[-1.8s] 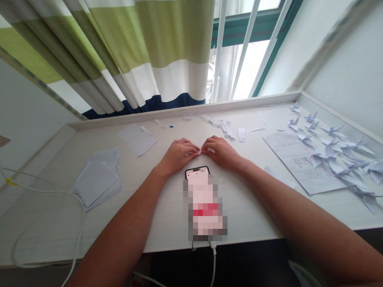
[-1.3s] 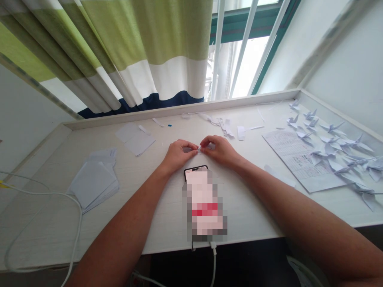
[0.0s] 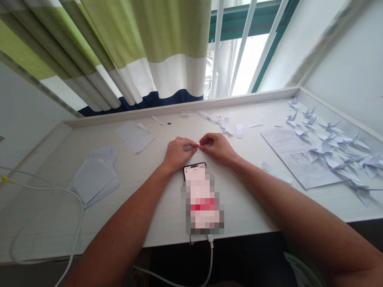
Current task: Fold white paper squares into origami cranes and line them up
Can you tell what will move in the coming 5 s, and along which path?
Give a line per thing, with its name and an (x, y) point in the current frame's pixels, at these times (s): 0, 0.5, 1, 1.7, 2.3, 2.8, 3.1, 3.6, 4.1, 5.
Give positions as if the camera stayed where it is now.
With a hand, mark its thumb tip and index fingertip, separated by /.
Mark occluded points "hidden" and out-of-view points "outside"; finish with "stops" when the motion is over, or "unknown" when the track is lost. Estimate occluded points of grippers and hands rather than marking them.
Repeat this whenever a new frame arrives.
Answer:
left hand: (196, 148)/(199, 147) (194, 152)/(199, 155) (193, 153)/(200, 153) (193, 148)/(199, 147) (196, 151)/(200, 150) (198, 154)/(200, 147) (194, 147)/(198, 147) (197, 144)/(194, 140) (193, 148)/(194, 147) (194, 151)/(194, 154)

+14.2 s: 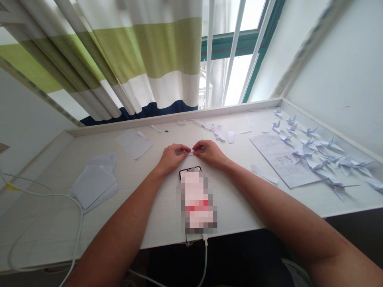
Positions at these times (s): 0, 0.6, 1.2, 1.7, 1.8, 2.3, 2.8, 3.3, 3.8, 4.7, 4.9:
partly folded white paper crane: (191, 151) (192, 151) (190, 144) (194, 146) (194, 145) (192, 142) stops
left hand: (189, 151)/(191, 151) (191, 152)/(192, 151) (188, 142)/(187, 144) (195, 146)/(194, 147) (194, 145)/(194, 146) (191, 142)/(188, 142) (195, 145)/(188, 139) (197, 147)/(192, 149) (197, 146)/(186, 143) stops
right hand: (195, 152)/(193, 151) (196, 149)/(194, 149) (194, 146)/(194, 137) (193, 143)/(197, 144) (194, 142)/(196, 144) (191, 144)/(194, 144) (192, 145)/(195, 139) (192, 145)/(195, 140) (195, 142)/(192, 138) (193, 145)/(191, 141) (192, 144)/(191, 141)

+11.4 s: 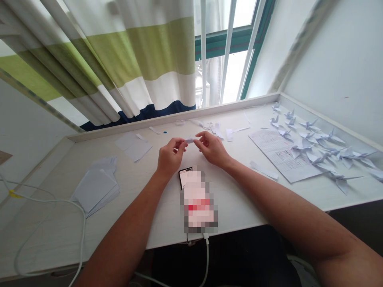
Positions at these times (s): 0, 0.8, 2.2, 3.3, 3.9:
left hand: (187, 141)/(186, 142) (190, 141)/(186, 139) (192, 143)/(187, 141) (196, 144)/(193, 148) (194, 143)/(193, 147)
right hand: (192, 140)/(195, 138) (191, 144)/(189, 143) (191, 143)/(195, 139) (194, 141)/(188, 137) (193, 143)/(189, 138)

